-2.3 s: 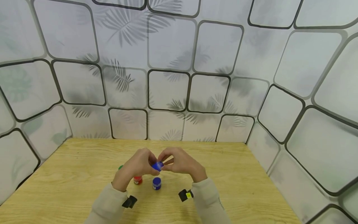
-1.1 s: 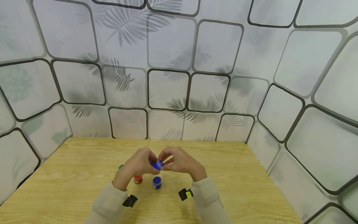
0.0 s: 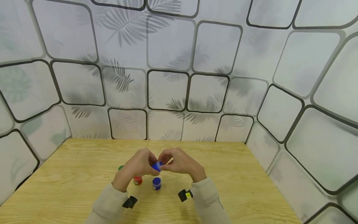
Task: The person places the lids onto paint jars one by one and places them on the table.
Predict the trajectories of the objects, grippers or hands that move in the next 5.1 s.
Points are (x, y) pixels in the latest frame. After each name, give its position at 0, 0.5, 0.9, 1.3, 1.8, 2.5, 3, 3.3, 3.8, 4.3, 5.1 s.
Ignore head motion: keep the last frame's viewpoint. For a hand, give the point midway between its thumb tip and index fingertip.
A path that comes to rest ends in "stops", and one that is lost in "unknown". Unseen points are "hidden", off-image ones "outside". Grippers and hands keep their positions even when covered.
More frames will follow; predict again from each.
right hand: (159, 165) (158, 164) (158, 165) (158, 165) (158, 165) (158, 165) (159, 165) (159, 165) (159, 165) (162, 173) (164, 170)

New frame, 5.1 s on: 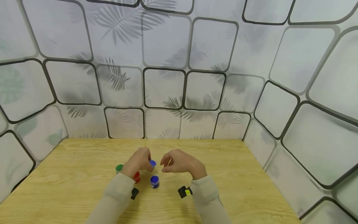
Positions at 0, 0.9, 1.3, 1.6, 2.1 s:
left hand: (150, 166) (150, 168) (150, 169) (149, 164) (152, 157)

